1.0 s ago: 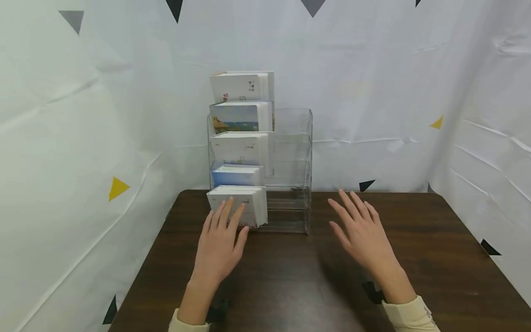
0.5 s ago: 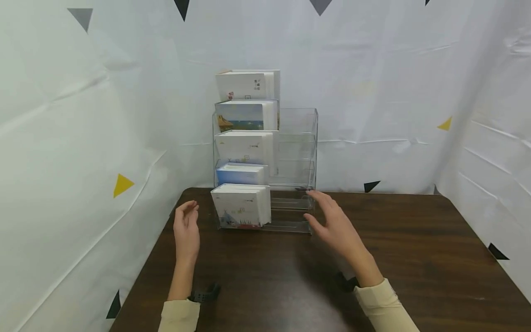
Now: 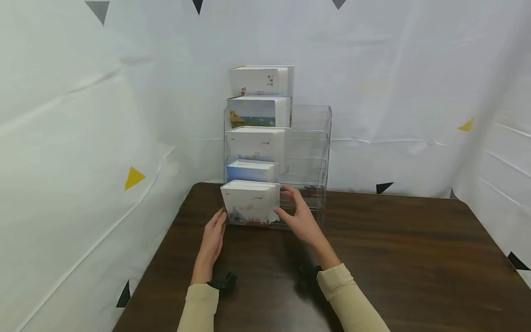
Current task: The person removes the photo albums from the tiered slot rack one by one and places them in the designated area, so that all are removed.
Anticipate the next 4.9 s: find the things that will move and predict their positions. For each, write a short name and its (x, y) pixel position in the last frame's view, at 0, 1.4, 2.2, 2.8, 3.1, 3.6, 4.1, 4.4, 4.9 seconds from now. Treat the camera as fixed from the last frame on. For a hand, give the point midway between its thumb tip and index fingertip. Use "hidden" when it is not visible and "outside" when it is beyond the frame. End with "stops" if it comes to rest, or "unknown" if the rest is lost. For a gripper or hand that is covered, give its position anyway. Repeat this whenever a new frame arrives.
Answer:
white photo album with tent illustration: (251, 205) (248, 205) (251, 199) (285, 206) (312, 213) (361, 213) (376, 205) (370, 202) (358, 208)
right hand: (280, 196) (264, 199) (270, 195) (305, 203) (330, 209) (382, 199) (395, 190) (385, 189) (370, 196)

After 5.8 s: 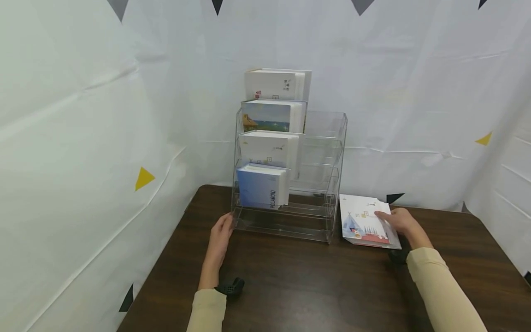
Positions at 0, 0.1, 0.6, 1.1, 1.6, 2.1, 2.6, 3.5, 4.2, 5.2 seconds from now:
blue Polaroid photo album: (262, 188) (262, 188) (262, 188) (262, 188) (262, 188) (262, 188) (262, 187) (261, 185) (274, 181) (352, 193)
right hand: (380, 216) (381, 214) (381, 208) (368, 183) (308, 185) (280, 184) (278, 185) (278, 182) (294, 179) (368, 185)

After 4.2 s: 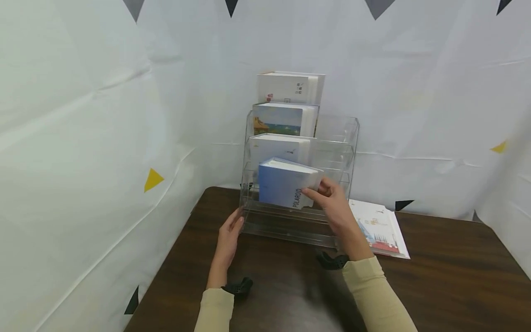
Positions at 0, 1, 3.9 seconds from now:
blue Polaroid photo album: (287, 184) (365, 198) hidden
right hand: (305, 183) (381, 191) unknown

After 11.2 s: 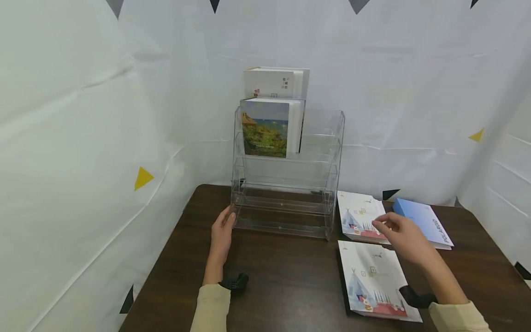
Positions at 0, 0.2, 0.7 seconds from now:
right hand: (370, 220) (348, 190) (308, 140)

